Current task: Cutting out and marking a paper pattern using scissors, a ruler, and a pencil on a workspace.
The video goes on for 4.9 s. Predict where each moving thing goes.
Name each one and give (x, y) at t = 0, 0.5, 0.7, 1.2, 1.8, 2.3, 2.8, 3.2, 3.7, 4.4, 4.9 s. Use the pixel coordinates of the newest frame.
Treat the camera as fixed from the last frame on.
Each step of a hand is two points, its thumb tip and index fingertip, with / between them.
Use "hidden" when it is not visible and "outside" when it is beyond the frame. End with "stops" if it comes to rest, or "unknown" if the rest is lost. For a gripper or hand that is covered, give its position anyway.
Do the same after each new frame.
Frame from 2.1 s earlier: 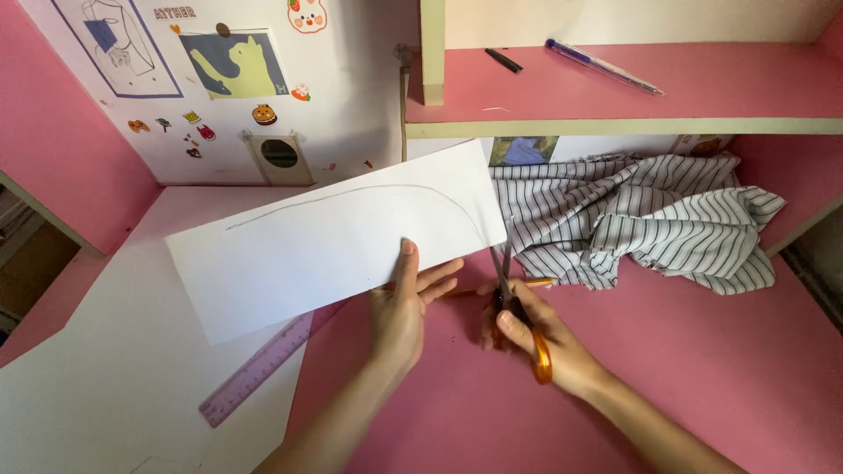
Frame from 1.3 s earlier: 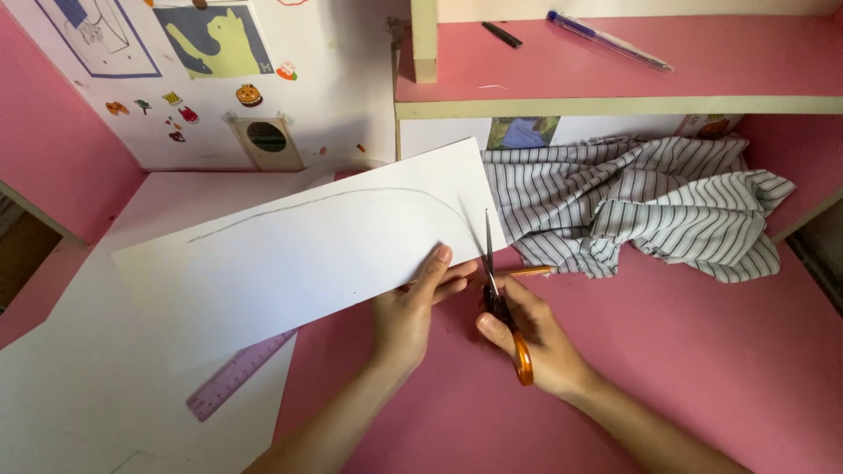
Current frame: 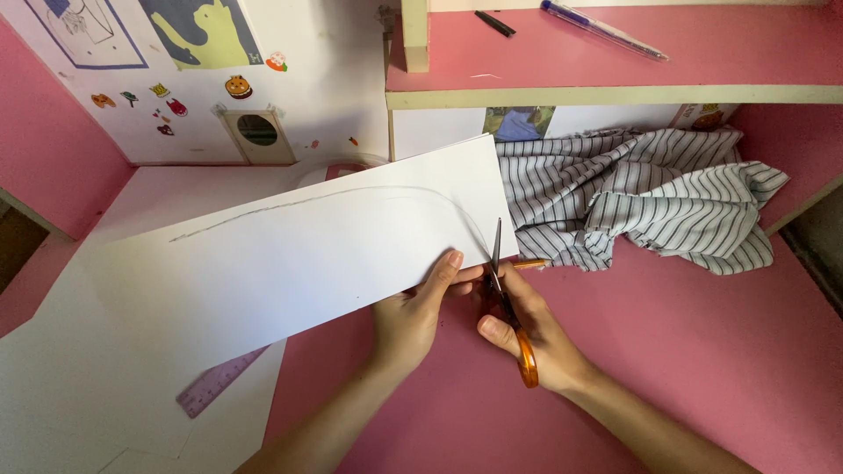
white paper pattern with pencil curve: (319, 250) (314, 251) (311, 251) (301, 257) (299, 256) (297, 255) (297, 254) (298, 252) (325, 249) (322, 257) (318, 255)
left hand: (457, 260)/(461, 258) (459, 263)/(461, 261) (460, 264)/(464, 259) (460, 268)/(465, 262) (457, 264)/(462, 260) (460, 258)/(459, 257) (459, 258)/(455, 254) (459, 255)/(458, 255) (447, 248)/(441, 248) (463, 271)/(456, 266) (463, 266)/(457, 261)
right hand: (480, 321)/(463, 284) (480, 329)/(463, 279) (479, 330)/(464, 270) (481, 327)/(461, 271) (472, 318)/(462, 287) (468, 314)/(463, 292) (463, 308)/(462, 291) (458, 307)/(458, 287) (464, 319)/(462, 302) (461, 308)/(465, 307) (459, 314)/(467, 313)

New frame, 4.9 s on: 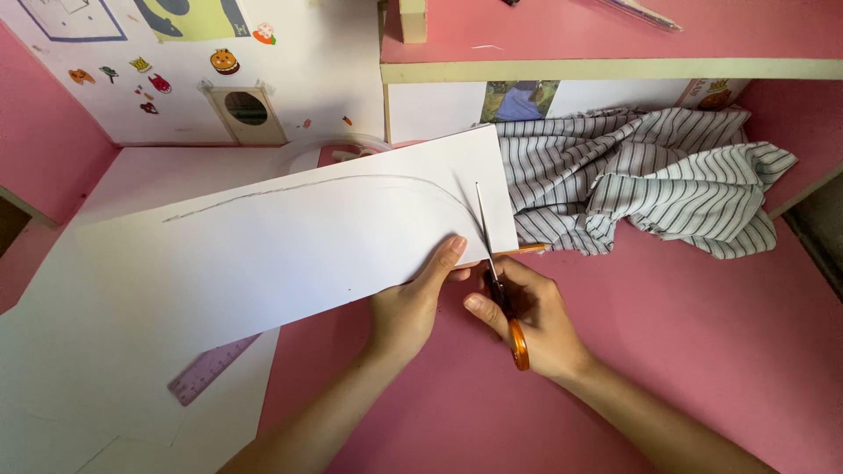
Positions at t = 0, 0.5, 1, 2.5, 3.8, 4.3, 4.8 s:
white paper pattern with pencil curve: (311, 238) (310, 238) (307, 236) (317, 225) (333, 206) (331, 196) (341, 195)
orange-handled scissors: (495, 280) (497, 278) (497, 277) (509, 272) (517, 271) (513, 268) (519, 275)
left hand: (462, 250)/(455, 245) (459, 257)/(450, 250) (461, 255)/(453, 247) (480, 264)/(461, 246) (468, 275)/(472, 264) (457, 277)/(461, 257) (463, 289)/(468, 267)
right hand: (457, 300)/(466, 299) (459, 301)/(473, 301) (467, 301)/(479, 298) (472, 292)/(489, 290) (482, 295)/(503, 236) (468, 298)/(489, 243) (497, 313)/(516, 232)

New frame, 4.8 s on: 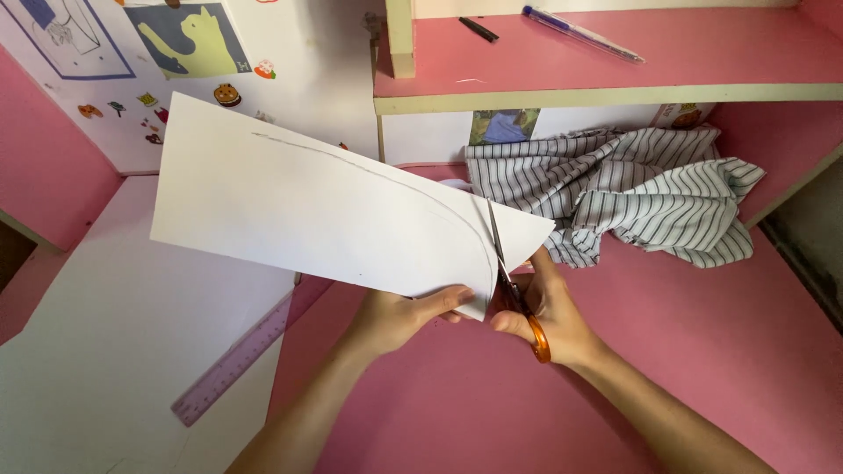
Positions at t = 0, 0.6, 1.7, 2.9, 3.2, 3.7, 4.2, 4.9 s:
white paper pattern with pencil curve: (340, 216) (341, 210) (349, 192) (347, 187) (347, 187) (352, 186) (368, 190) (364, 190)
left hand: (457, 301)/(461, 281) (454, 303)/(461, 282) (428, 252)/(414, 239) (419, 258)/(404, 220) (418, 253)/(402, 224) (419, 250)/(406, 226) (432, 268)/(419, 241) (424, 264)/(424, 243)
right hand: (491, 324)/(507, 246) (482, 308)/(494, 286) (492, 307)/(508, 247) (491, 309)/(516, 255) (483, 314)/(506, 254) (504, 308)/(488, 251) (494, 299)/(481, 272) (480, 306)/(475, 276)

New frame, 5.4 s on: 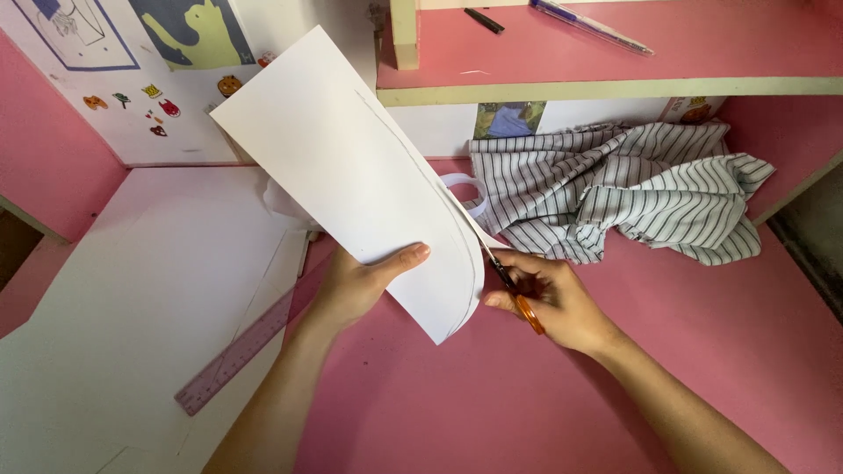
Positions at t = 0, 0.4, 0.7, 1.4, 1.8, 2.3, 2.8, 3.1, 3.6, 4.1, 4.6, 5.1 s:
white paper pattern with pencil curve: (361, 180) (366, 182) (371, 197) (383, 207) (380, 207) (380, 208) (409, 230) (408, 231) (411, 231) (405, 230) (404, 226) (425, 244)
left hand: (424, 260)/(420, 234) (423, 255)/(416, 232) (395, 210)/(385, 222) (407, 213)/(393, 230) (407, 213)/(393, 229) (405, 212)/(392, 227) (434, 234)/(419, 245) (430, 235)/(416, 246) (434, 236)/(421, 244) (427, 237)/(419, 238) (420, 238)/(413, 238) (451, 250)/(441, 253)
right hand: (486, 299)/(485, 265) (488, 301)/(484, 269) (489, 298)/(477, 272) (487, 297)/(477, 269) (484, 299)/(474, 271) (481, 303)/(471, 274) (487, 296)/(483, 280) (484, 295)/(485, 279) (482, 299)/(483, 292) (479, 296)/(482, 288) (477, 302)/(480, 291) (483, 292)/(486, 286)

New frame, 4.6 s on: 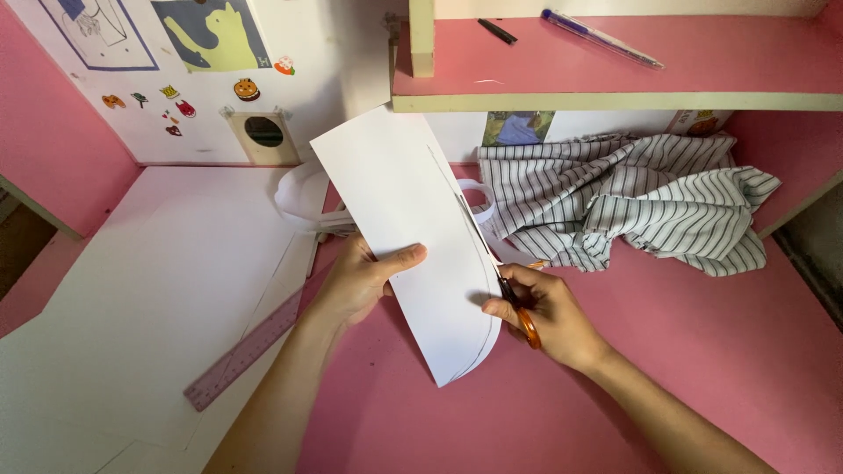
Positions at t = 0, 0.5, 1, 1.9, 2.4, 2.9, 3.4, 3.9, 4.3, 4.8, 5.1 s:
white paper pattern with pencil curve: (415, 230) (436, 248) (436, 248) (433, 247) (449, 260) (457, 266) (459, 269) (456, 273) (453, 271) stops
orange-handled scissors: (504, 283) (516, 282) (516, 282) (510, 281) (519, 279) (527, 277) (530, 281) (526, 280) (521, 279) (519, 282) (514, 283)
left hand: (431, 242)/(423, 243) (461, 255)/(451, 258) (462, 258)/(451, 259) (460, 253)/(450, 258) (474, 274)/(463, 272) (478, 276)/(474, 269) (478, 284)/(468, 276) (477, 289)/(469, 274) (467, 287)/(463, 271) (463, 289)/(460, 265) (459, 289)/(459, 265)
right hand: (484, 307)/(487, 296) (491, 298)/(494, 292) (487, 291)/(494, 293) (488, 297)/(498, 297) (484, 291)/(496, 288) (489, 293)/(490, 281) (491, 296)/(485, 276) (503, 293)/(498, 282) (498, 291)/(497, 286) (492, 295)/(500, 298) (485, 297)/(494, 300)

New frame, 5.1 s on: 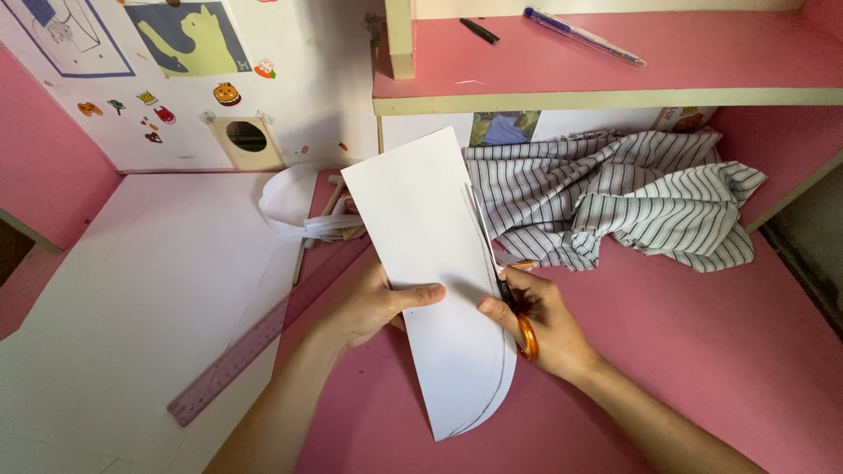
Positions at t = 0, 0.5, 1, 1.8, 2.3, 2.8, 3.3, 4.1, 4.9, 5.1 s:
white paper pattern with pencil curve: (437, 274) (435, 275) (457, 300) (455, 299) (438, 280) (363, 288) (380, 289) (384, 296) (394, 302) (404, 308)
orange-handled scissors: (503, 286) (501, 287) (513, 275) (511, 274) (513, 265) (500, 293) (504, 299) stops
left hand: (447, 293)/(447, 268) (448, 287)/(447, 265) (462, 310)/(462, 290) (458, 310)/(459, 292) (439, 253)/(420, 282) (374, 242)/(335, 278) (387, 244)/(358, 272) (397, 249)/(375, 266) (399, 265)/(358, 289) (412, 275)/(367, 294)
right hand: (474, 300)/(484, 303) (479, 301)/(491, 302) (494, 283)/(500, 292) (489, 281)/(500, 295) (490, 277)/(500, 295) (488, 325)/(497, 323) (488, 326)/(487, 317) (486, 324)/(491, 309) (480, 332)/(489, 319) (472, 329)/(486, 316)

